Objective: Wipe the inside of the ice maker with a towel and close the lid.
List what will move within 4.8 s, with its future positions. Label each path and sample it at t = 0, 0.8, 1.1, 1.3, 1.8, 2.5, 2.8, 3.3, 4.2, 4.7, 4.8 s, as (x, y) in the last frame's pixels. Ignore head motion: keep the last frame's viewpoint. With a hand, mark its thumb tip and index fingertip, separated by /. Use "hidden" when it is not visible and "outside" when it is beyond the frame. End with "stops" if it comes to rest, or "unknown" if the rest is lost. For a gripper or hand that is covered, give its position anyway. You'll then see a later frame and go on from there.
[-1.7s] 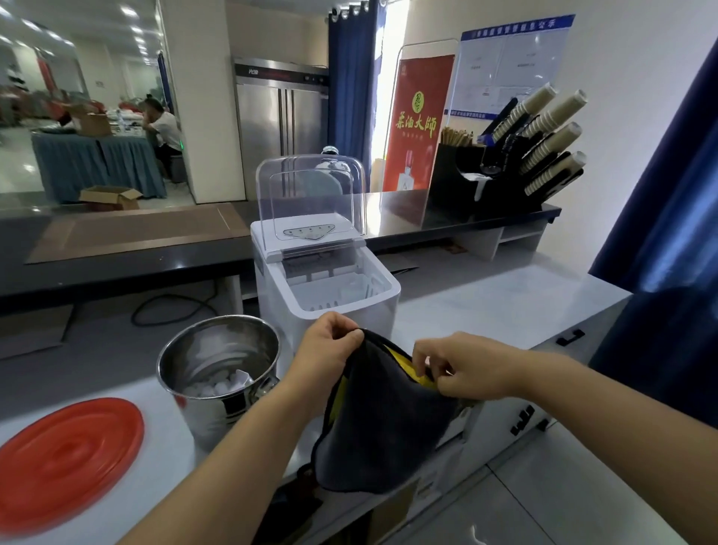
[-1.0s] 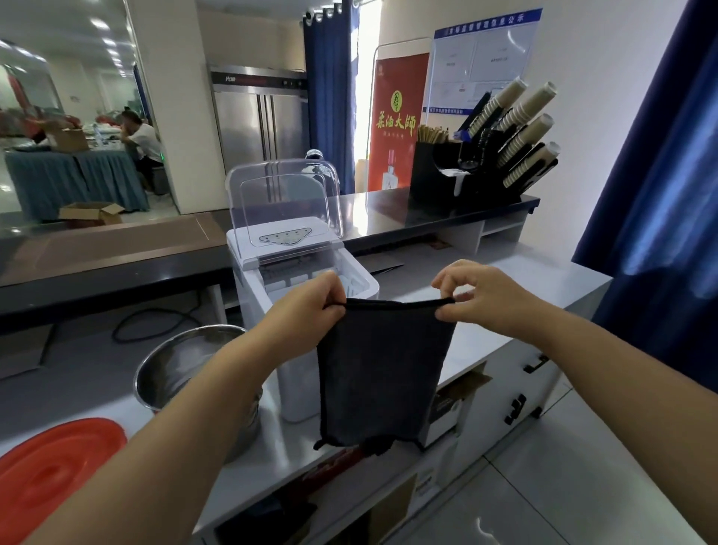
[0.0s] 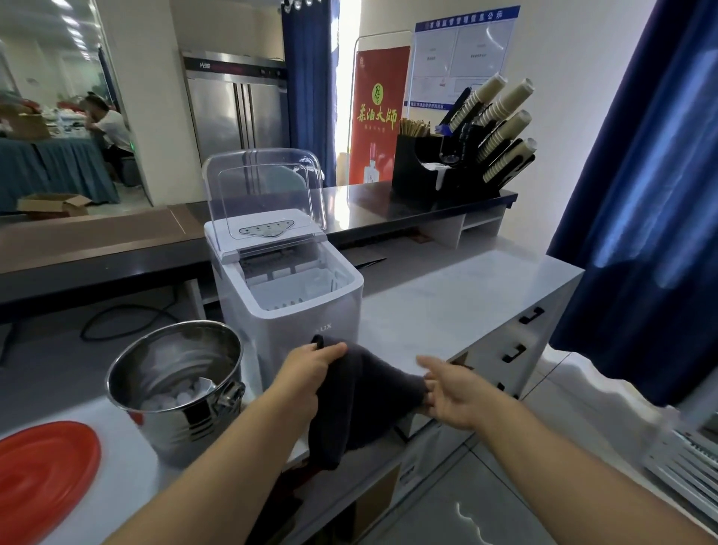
gray and yellow towel: (361, 396) (401, 373) (430, 348) (435, 323) (425, 326) (406, 333) (399, 339) stops
clear ice maker lid: (265, 200) (265, 200) (265, 200) (265, 200) (265, 200) (265, 200) (265, 200) (265, 200) (283, 252) (297, 273) (297, 273)
left hand: (348, 348)/(347, 352) (364, 346)/(360, 358) (402, 315)/(405, 321) (402, 293)/(410, 302) (407, 307)/(397, 300) (383, 319)/(365, 307) (396, 263)/(387, 248) (240, 224)/(231, 219) (208, 255)/(230, 250) (208, 269)/(234, 259) (194, 271)/(219, 261)
right hand: (412, 364)/(408, 383) (457, 366)/(429, 340) (474, 323)/(459, 312) (474, 301)/(473, 300) (441, 285)/(436, 288) (428, 301)/(421, 303) (399, 266)/(393, 268) (338, 218)/(330, 214) (356, 213)/(331, 225) (351, 219)/(340, 228) (334, 224)/(326, 222)

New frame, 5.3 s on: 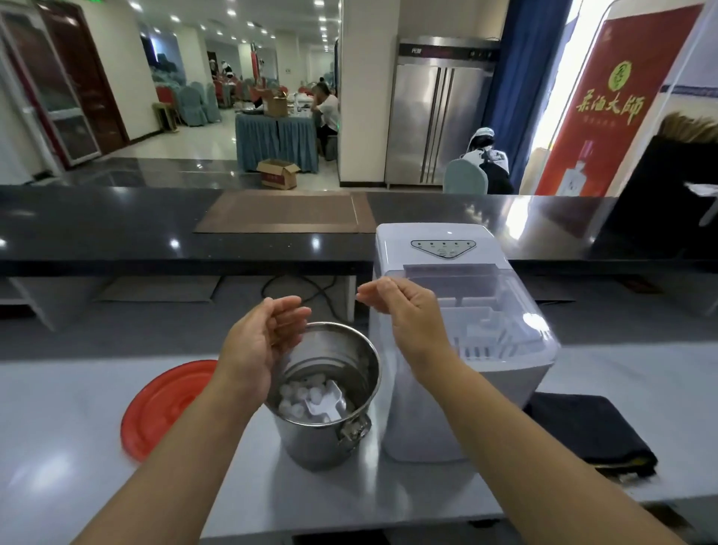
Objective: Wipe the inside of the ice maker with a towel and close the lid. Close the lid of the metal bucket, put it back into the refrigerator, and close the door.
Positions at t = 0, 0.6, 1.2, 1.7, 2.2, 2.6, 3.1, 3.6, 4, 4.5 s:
red plastic lid: (168, 407) (168, 407) (169, 410) (170, 403) (181, 298) (265, 305) (310, 367) (315, 373) (313, 372) (309, 388)
metal bucket: (321, 393) (321, 393) (321, 393) (321, 393) (321, 393) (321, 393) (321, 393) (321, 393) (321, 393) (281, 456)
left hand: (268, 298)/(299, 301) (145, 348)/(167, 342) (103, 406)/(99, 408) (119, 385)/(126, 392) (100, 272)/(127, 280) (207, 277)/(225, 264) (260, 343)/(281, 316) (264, 352)/(286, 333) (272, 337)/(283, 341) (262, 352)/(279, 356)
right hand: (378, 281)/(357, 291) (239, 326)/(204, 345) (216, 384)/(219, 392) (221, 377)/(207, 388) (249, 298)/(223, 302) (348, 310)/(329, 313) (352, 382)/(363, 366) (354, 401)/(367, 383) (376, 403)/(350, 403) (375, 417)/(350, 402)

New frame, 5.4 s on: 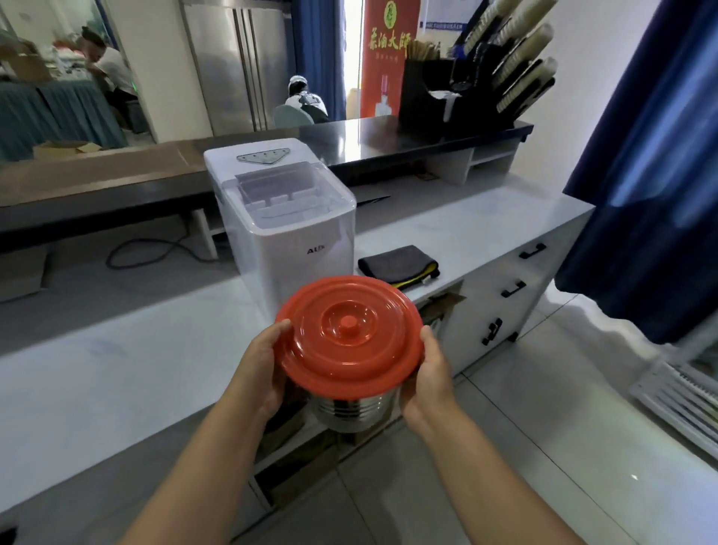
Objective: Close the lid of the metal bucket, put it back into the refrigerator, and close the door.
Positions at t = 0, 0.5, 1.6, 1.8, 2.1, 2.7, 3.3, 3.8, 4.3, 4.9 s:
red plastic lid: (349, 335) (480, 320) (615, 253) (629, 242) (629, 228) (595, 199) (566, 190) (566, 188) stops
metal bucket: (351, 405) (492, 375) (605, 268) (624, 257) (629, 243) (590, 213) (562, 206) stops
left hand: (293, 322)/(310, 326) (455, 293)/(464, 297) (593, 214)/(604, 216) (614, 204)/(620, 206) (621, 190)/(623, 196) (587, 165)/(588, 169) (561, 157)/(562, 159) (554, 156)/(558, 156) (599, 141)/(603, 137) outside
right hand: (422, 325)/(392, 330) (578, 320)/(553, 318) (693, 234)/(680, 234) (708, 218)/(699, 220) (713, 207)/(698, 205) (657, 175)/(640, 174) (619, 167)/(604, 165) (619, 166)/(604, 165) (648, 169)/(628, 169) outside

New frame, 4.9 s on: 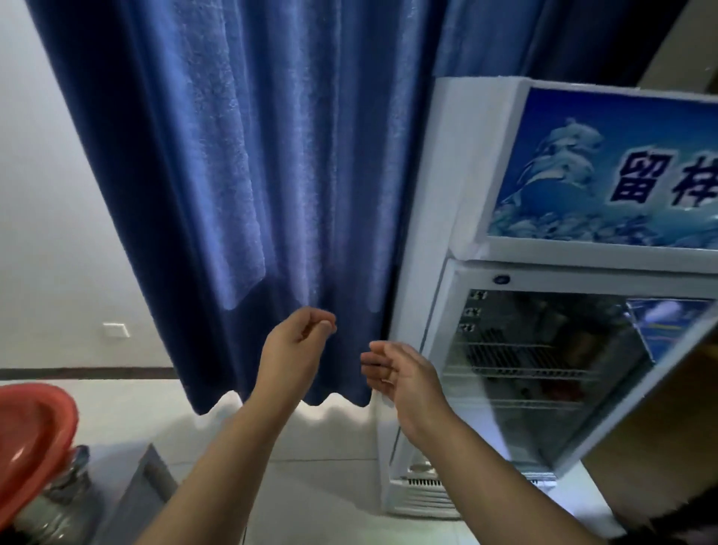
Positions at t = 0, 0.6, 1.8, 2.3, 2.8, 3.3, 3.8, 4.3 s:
glass refrigerator door: (538, 376) (538, 380) (561, 435) (668, 497) outside outside outside outside
left hand: (325, 324)/(336, 322) (485, 249)/(472, 261) (547, 360)/(555, 339) outside outside outside outside outside
right hand: (381, 349)/(368, 349) (508, 322)/(499, 315) (600, 396)/(598, 383) outside outside outside outside outside

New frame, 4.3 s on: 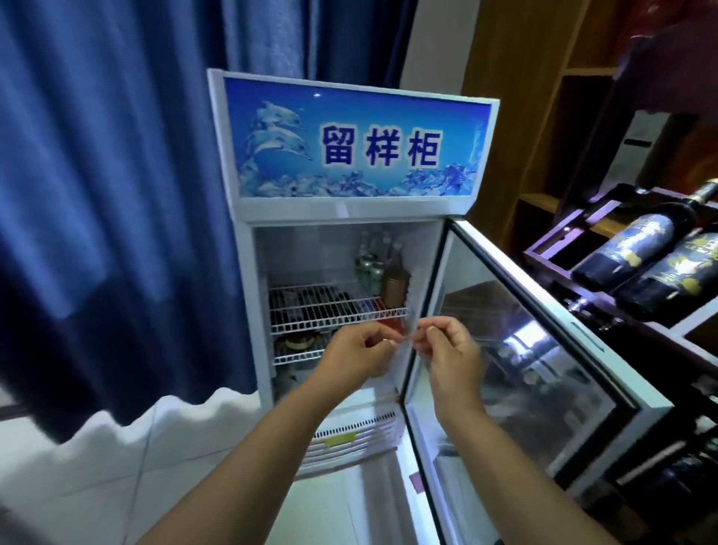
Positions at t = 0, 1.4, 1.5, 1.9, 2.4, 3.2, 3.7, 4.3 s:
red plastic lid: hidden outside outside outside outside (235, 300) (299, 278) (320, 258)
metal bucket: hidden outside outside outside outside (229, 345) (291, 313) (318, 289)
left hand: (392, 344)/(403, 345) outside outside outside outside (208, 294)/(208, 295) (278, 274)/(273, 275) (297, 261)/(292, 265)
right hand: (426, 331)/(415, 325) outside outside outside outside (272, 294)/(272, 294) (326, 276)/(330, 280) (342, 255)/(347, 255)

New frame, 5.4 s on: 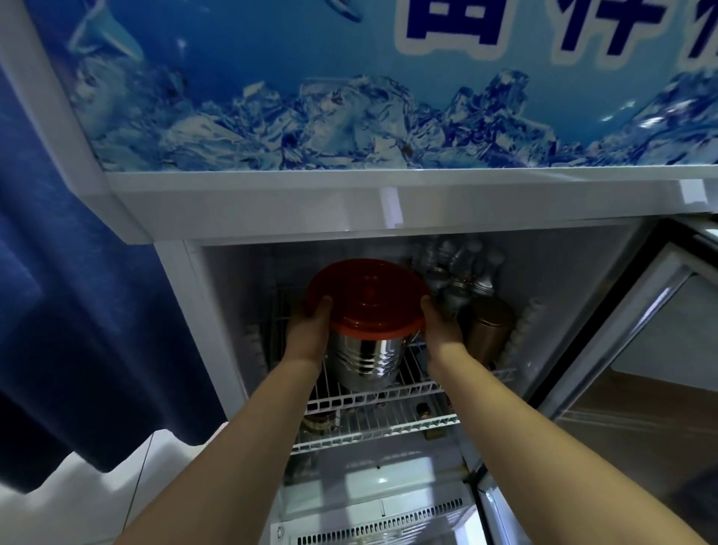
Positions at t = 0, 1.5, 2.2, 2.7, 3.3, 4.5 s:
metal bucket: (367, 357) (364, 377) (364, 377) (364, 377) (364, 377) hidden
glass refrigerator door: hidden hidden hidden hidden outside (389, 430)

